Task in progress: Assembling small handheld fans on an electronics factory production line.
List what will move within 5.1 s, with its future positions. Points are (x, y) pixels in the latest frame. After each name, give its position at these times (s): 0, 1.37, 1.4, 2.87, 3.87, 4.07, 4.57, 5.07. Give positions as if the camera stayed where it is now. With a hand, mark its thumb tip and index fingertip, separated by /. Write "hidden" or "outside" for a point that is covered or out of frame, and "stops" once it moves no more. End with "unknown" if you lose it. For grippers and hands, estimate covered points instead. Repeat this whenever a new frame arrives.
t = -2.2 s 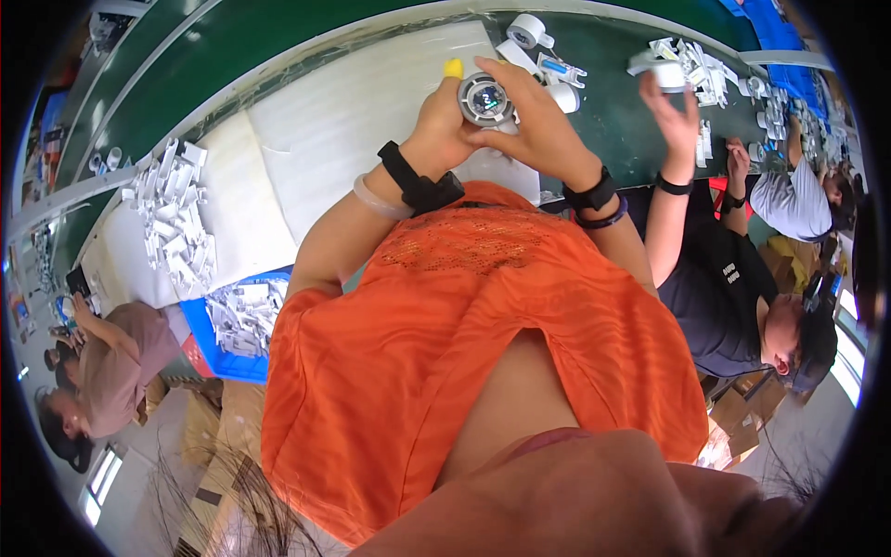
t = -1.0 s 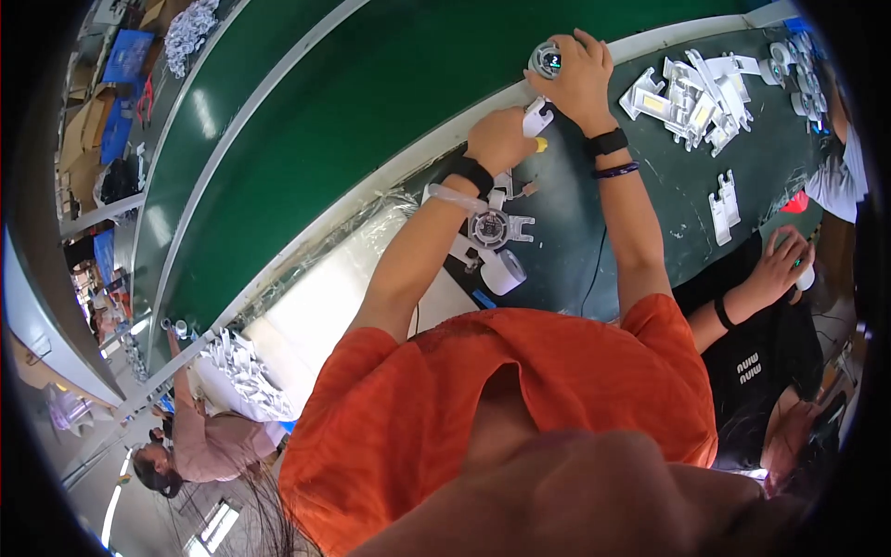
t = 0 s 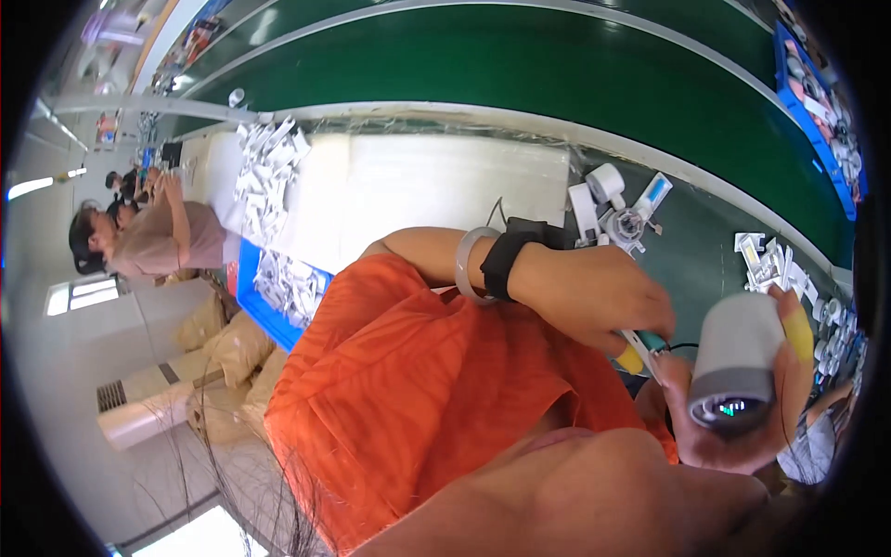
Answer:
white handheld fan with grey display face: (738, 359) outside outside (491, 196) (466, 233) (470, 239) (456, 222) (434, 214)
thin screwdriver with clear handle: hidden hidden hidden hidden (534, 365) (566, 349) (513, 269) (538, 259)
left hand: (619, 347)/(653, 327) (402, 441)/(494, 419) (399, 435)/(491, 410) (443, 166)/(504, 169) (447, 191)/(478, 210) (454, 198)/(483, 214) (435, 195)/(463, 205) (411, 190)/(439, 195)
right hand: (672, 347)/(786, 339) outside outside unknown

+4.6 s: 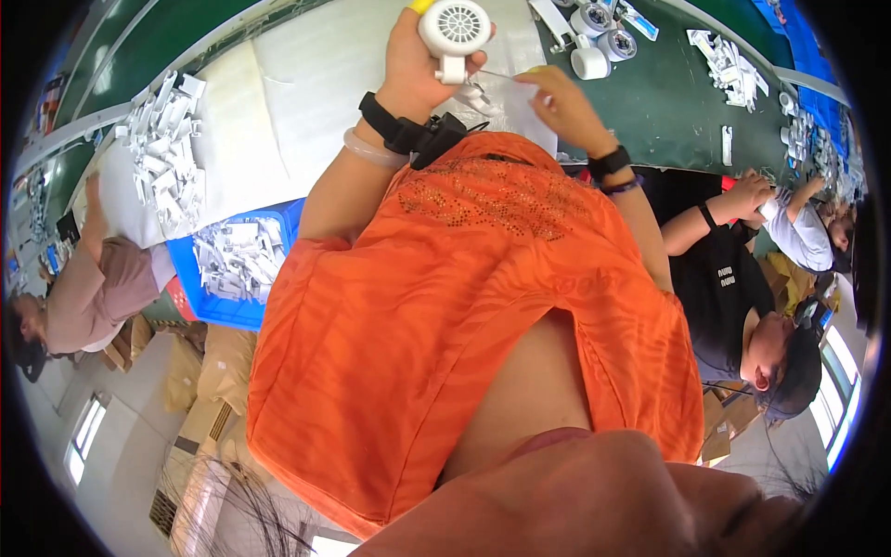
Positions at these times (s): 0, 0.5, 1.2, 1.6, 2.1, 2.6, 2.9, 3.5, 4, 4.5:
white handheld fan with grey display face: (455, 28) (419, 33) (502, 47) (512, 56) (523, 69) (527, 87) (530, 88) (534, 84) (538, 96) (528, 93)
thin screwdriver with clear handle: (518, 79) (528, 76) (632, 67) (617, 72) (616, 89) (621, 113) (626, 120) (629, 132) (626, 150) (639, 131)
left hand: (420, 6)/(461, 5) (380, 16)/(420, 10) (471, 8)/(512, 17) (482, 10)/(526, 24) (495, 21)/(537, 38) (506, 35)/(543, 58) (510, 36)/(548, 61) (512, 29)/(553, 55) (515, 42)/(553, 68) (510, 39)/(547, 65)
right hand: (540, 93)/(531, 73) (536, 76)/(538, 66) (648, 69)/(632, 55) (605, 67)/(591, 62) (603, 50)/(580, 83) (603, 70)/(578, 90) (621, 78)/(596, 104) (621, 92)/(601, 110) (611, 111)/(594, 126) (654, 100)/(618, 120)

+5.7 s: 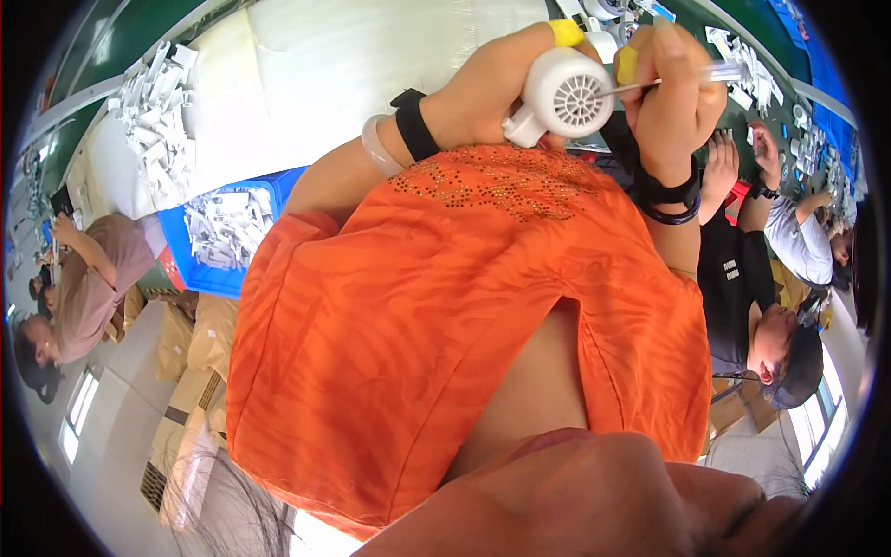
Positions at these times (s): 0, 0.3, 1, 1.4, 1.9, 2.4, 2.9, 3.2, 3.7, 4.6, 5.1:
white handheld fan with grey display face: (569, 95) (550, 83) (552, 90) (556, 98) (530, 52) (538, 53) (534, 16) (520, 10) (820, 262) (751, 77) (645, 22)
thin screwdriver with clear handle: (668, 81) (700, 97) (665, 126) (661, 152) (713, 130) (660, 108) hidden hidden hidden hidden hidden
left hand: (561, 27)/(596, 69) (539, 20)/(576, 59) (543, 25)/(580, 64) (554, 38)/(582, 79) outside/(554, 29) outside/(561, 23) outside outside outside outside outside
right hand: (679, 39)/(653, 76) (743, 66)/(707, 97) (679, 89)/(633, 111) (648, 107)/(627, 118) (761, 136)/(709, 127) (695, 106)/(663, 105) (529, 74)/(524, 50) (556, 42)/(552, 7) unknown

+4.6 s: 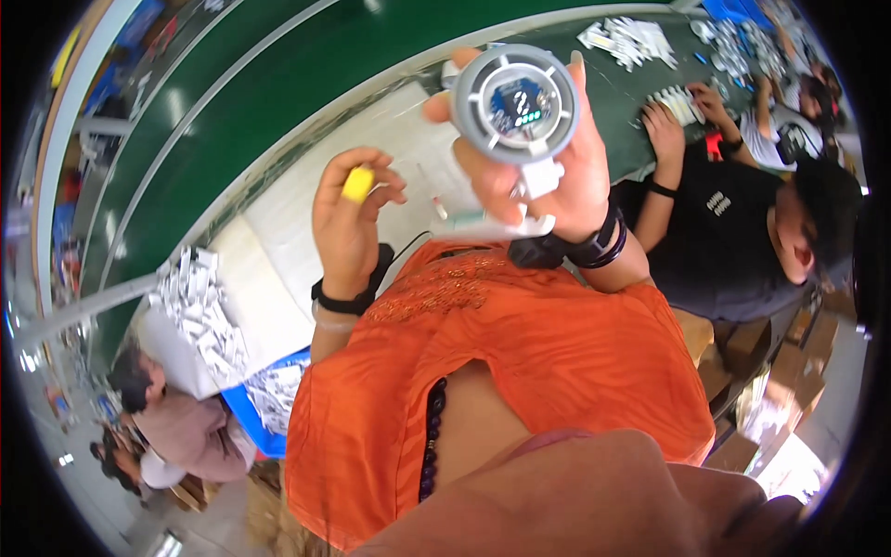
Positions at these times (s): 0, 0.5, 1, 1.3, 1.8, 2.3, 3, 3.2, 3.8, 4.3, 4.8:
white handheld fan with grey display face: (515, 107) (455, 130) (428, 141) (423, 147) (413, 148) (413, 147) (415, 142) (410, 140) (380, 145) (373, 154) (377, 157)
left hand: (359, 178)/(373, 155) (412, 122)/(424, 74) (367, 117)/(418, 95) (366, 117)/(414, 102) (369, 118)/(403, 110) (374, 116)/(408, 112) (368, 118)/(401, 110) (366, 120)/(397, 109) (344, 125)/(368, 116) (337, 141)/(363, 127) (333, 139)/(362, 127)
right hand: (582, 67)/(450, 64) (464, 134)/(451, 83) (425, 182)/(442, 102) (421, 185)/(423, 116) (426, 186)/(424, 128) (445, 173)/(442, 147) (475, 178)/(466, 164) (473, 181)/(462, 168) (461, 203)/(447, 197) (448, 217)/(444, 212) (516, 118)/(506, 121)

